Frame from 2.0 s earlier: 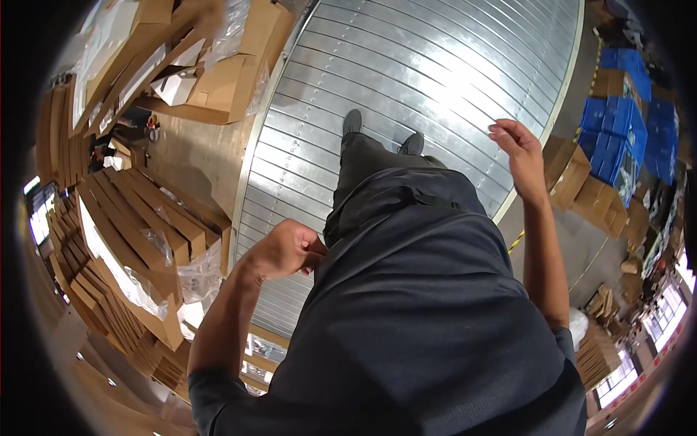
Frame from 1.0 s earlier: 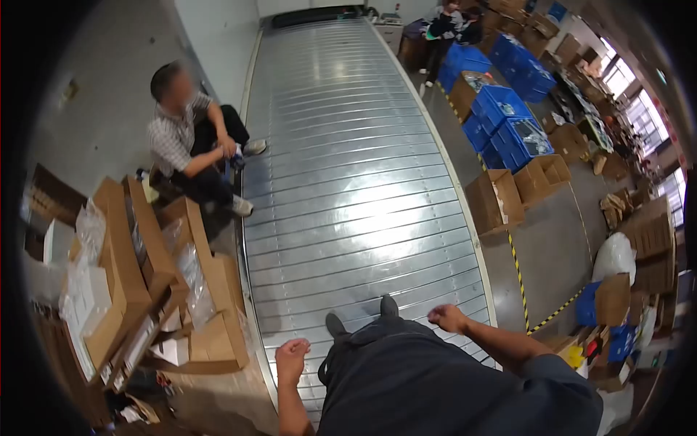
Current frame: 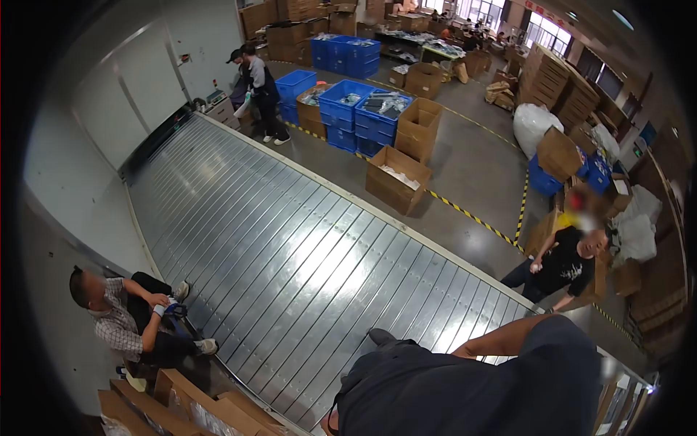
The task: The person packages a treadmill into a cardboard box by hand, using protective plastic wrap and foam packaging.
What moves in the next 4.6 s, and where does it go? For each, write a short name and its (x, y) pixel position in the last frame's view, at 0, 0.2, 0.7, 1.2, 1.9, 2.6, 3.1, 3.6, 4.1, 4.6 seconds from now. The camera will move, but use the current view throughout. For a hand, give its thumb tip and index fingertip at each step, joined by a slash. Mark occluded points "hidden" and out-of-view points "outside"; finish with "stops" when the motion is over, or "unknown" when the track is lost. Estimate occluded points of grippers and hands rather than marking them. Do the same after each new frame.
left hand: (337, 408)/(338, 413) (337, 407)/(338, 411) (344, 410)/(344, 414) (348, 415)/(349, 419) (365, 413)/(369, 418) (239, 407)/(244, 409) (255, 392)/(258, 399) (184, 333)/(187, 335) (137, 263)/(146, 259) (119, 232)/(124, 214)
right hand: (455, 380)/(446, 383) (456, 382)/(444, 385) (409, 339)/(403, 332) (381, 346)/(378, 340) (370, 312)/(369, 309) (263, 348)/(266, 344) (240, 309)/(249, 312) (209, 277)/(217, 283) (120, 274)/(116, 264) (119, 223)/(123, 221)

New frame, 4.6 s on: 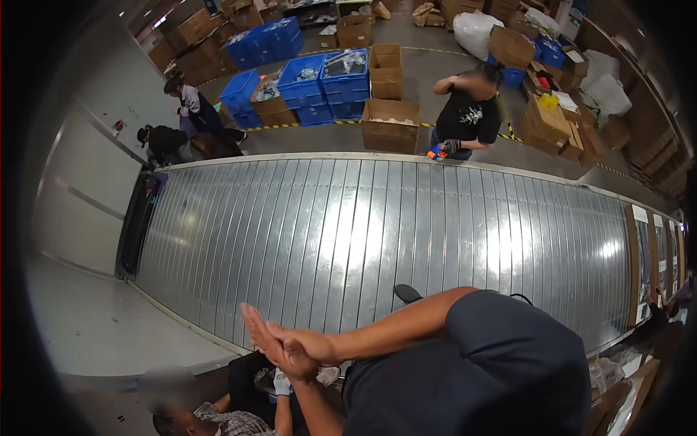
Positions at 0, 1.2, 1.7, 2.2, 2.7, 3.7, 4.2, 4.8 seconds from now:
left hand: (285, 340)/(250, 309) (374, 407)/(392, 375) outside (303, 418)/(314, 403) (318, 392)/(336, 381) outside outside outside
right hand: (268, 329)/(248, 321) (370, 388)/(353, 419) (328, 419)/(256, 427) outside outside/(339, 427) (283, 432)/(276, 429) outside outside

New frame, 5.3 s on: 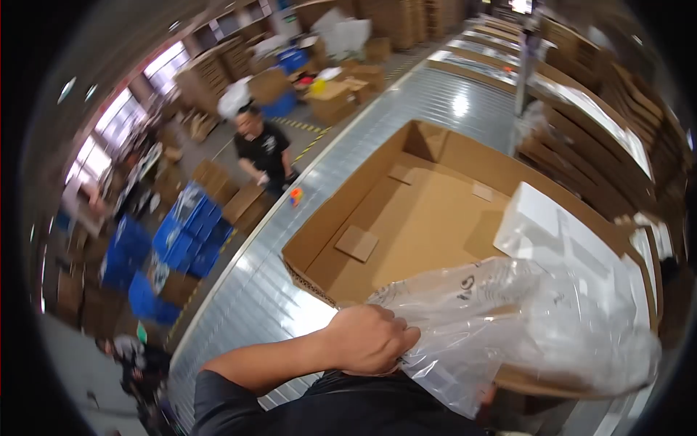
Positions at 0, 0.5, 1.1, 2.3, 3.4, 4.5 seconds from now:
shallow cardboard box: (474, 245) (309, 228) (230, 273) (259, 341) stops
large clear plastic bag: (512, 327) (388, 301) (348, 284) (234, 403) outside (259, 430)
left hand: (395, 348)/(399, 336) (249, 335)/(243, 327) (258, 405)/(247, 400) outside/(177, 424) outside unknown
right hand: (511, 302)/(502, 293) (401, 323)/(402, 320) (352, 330)/(356, 326) (227, 391)/(231, 381) outside (386, 326)/(392, 325)

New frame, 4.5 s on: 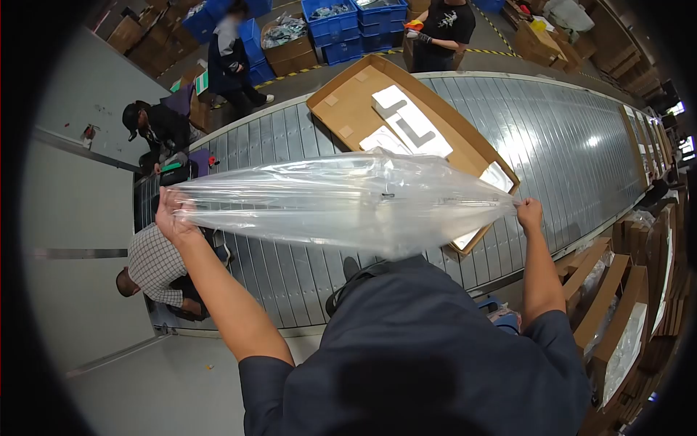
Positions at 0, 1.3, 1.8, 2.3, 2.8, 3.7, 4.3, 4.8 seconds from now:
large clear plastic bag: (359, 204) (395, 171) (350, 101) (305, 128) (302, 153) (270, 304) (188, 237) (193, 245)
left hand: (161, 185)/(163, 202) (257, 190)/(258, 183) (257, 213)/(257, 208) (253, 237)/(248, 218) (232, 259)/(224, 250) (253, 333)/(244, 329) (180, 229)/(187, 234) (195, 239)/(199, 245)
right hand: (517, 201)/(520, 204) (505, 65)/(484, 51) (489, 150)/(481, 137) (458, 149)/(452, 141) (451, 128)/(438, 115) (286, 208)/(283, 196) (261, 158)/(268, 157) (287, 186)/(295, 187)

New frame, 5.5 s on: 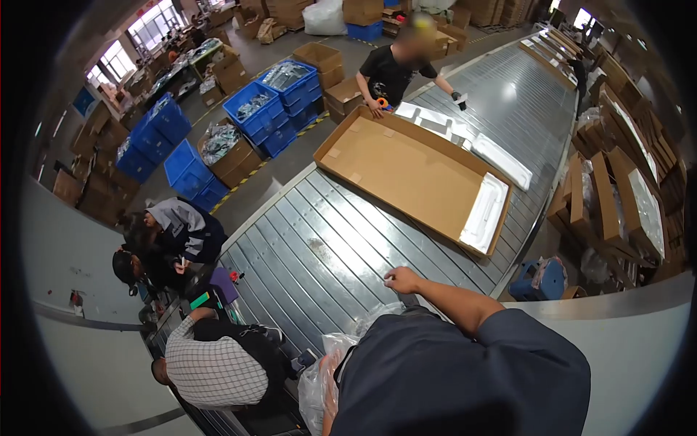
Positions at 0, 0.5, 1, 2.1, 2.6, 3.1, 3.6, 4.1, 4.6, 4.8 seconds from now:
large clear plastic bag: (332, 365) (342, 375) (360, 355) (358, 397) (345, 398) (323, 397) (314, 380) (293, 381) (233, 364) (222, 368)
small white foam sheet: hidden hidden hidden (324, 183) (324, 183) (324, 183) (342, 194) (357, 196) (305, 269) (296, 300)
left hand: (333, 360)/(337, 363) (346, 363)/(351, 364) (341, 388)/(346, 389) (358, 377)/(361, 375) (335, 380)/(337, 380) (335, 401)/(339, 400) (349, 351)/(354, 351) (344, 332)/(350, 334) (250, 306)/(264, 302) (233, 308)/(244, 303)
right hand: (385, 286)/(386, 280) (425, 285)/(427, 281) (413, 289)/(415, 283) (426, 280)/(428, 276) (410, 268)/(412, 268) (327, 207)/(333, 207) (323, 177)/(326, 183) (331, 169)/(335, 170) (245, 252)/(247, 245) (229, 296)/(223, 286)

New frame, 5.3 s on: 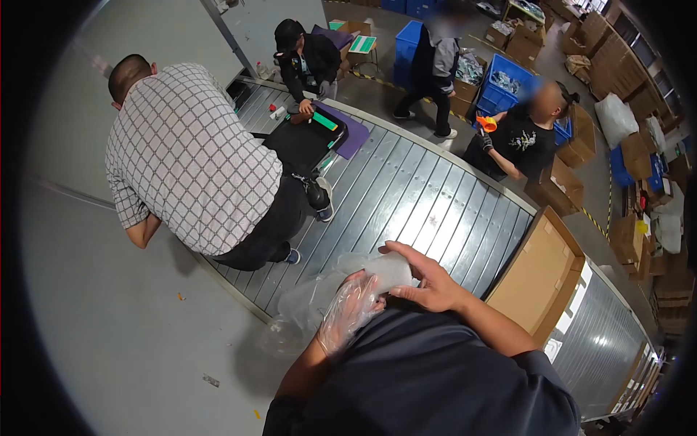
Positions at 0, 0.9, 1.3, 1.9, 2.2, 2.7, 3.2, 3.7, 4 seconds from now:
large clear plastic bag: (321, 311) (372, 300) (366, 323) (364, 323) (372, 315) (371, 312) (365, 307) (339, 318) (341, 316)
small white foam sheet: (387, 272) (394, 263) (389, 275) (382, 279) (383, 272) (390, 278) (400, 282) (406, 281) (406, 280)
left hand: (380, 290)/(377, 277) (405, 271)/(401, 254) (399, 292)/(401, 287) (401, 299)/(400, 294) (405, 291)/(404, 286) (410, 293)/(409, 287) (411, 292)/(410, 288) (396, 295)/(397, 293) (396, 294)/(396, 289)
right hand: (396, 292)/(390, 244) (424, 279)/(423, 255) (417, 306)/(416, 287) (421, 311)/(416, 295) (429, 292)/(422, 285) (476, 269)/(472, 269) (453, 304)/(454, 306) (448, 297)/(448, 298) (448, 290)/(448, 291)

